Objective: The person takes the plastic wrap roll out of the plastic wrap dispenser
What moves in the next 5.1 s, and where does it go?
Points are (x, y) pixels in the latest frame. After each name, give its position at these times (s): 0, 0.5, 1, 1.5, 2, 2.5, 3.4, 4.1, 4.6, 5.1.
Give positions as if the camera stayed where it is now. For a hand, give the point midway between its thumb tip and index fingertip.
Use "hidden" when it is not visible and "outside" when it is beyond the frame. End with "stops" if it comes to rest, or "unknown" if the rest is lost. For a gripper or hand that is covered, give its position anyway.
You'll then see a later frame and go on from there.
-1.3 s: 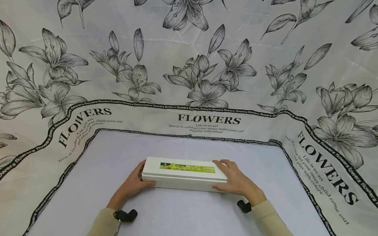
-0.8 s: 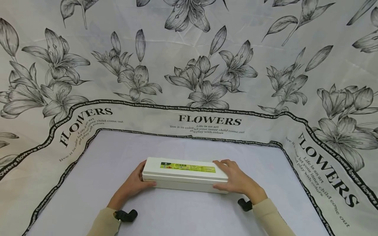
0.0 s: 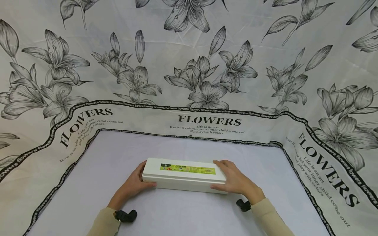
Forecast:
white dispenser lid with yellow-green label: (188, 170) (188, 170) (188, 170) (188, 168) (192, 162) (201, 155) (222, 155) (236, 158) (242, 160) (248, 162)
right hand: (217, 172) (217, 172) (217, 171) (218, 170) (222, 166) (231, 163) (250, 166) (262, 170) (267, 173) (273, 177)

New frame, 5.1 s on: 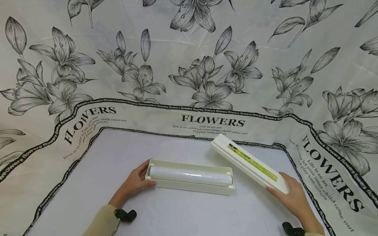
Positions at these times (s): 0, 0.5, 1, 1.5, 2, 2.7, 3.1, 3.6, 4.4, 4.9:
white dispenser lid with yellow-green label: (251, 164) (256, 167) (259, 168) (261, 169) (263, 168) stops
right hand: (276, 179) (281, 182) (285, 183) (287, 184) stops

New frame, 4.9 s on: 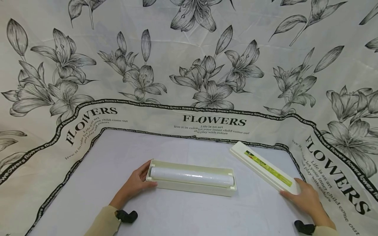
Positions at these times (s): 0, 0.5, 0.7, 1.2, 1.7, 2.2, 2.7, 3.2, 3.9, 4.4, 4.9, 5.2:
right hand: (293, 183) (294, 182) (293, 182) (293, 182) (294, 181) (294, 180) (287, 175) (277, 170) (252, 172) (242, 171) (234, 174) (231, 175)

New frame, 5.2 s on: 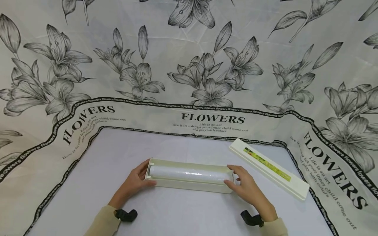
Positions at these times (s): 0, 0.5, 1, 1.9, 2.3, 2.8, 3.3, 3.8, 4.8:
right hand: (231, 173) (228, 171) (226, 171) (224, 174) (221, 174) stops

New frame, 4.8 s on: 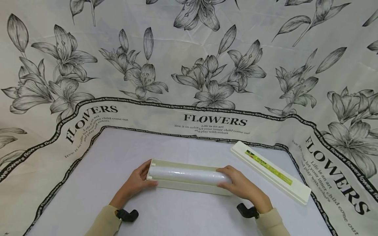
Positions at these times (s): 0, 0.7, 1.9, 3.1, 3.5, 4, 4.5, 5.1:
plastic wrap roll: (191, 175) (191, 176) (192, 176) (195, 172) (196, 169) (197, 167) (200, 164) (204, 162)
right hand: (222, 176) (222, 179) (223, 178) (227, 174) (227, 172) (228, 170) (231, 168) (234, 168)

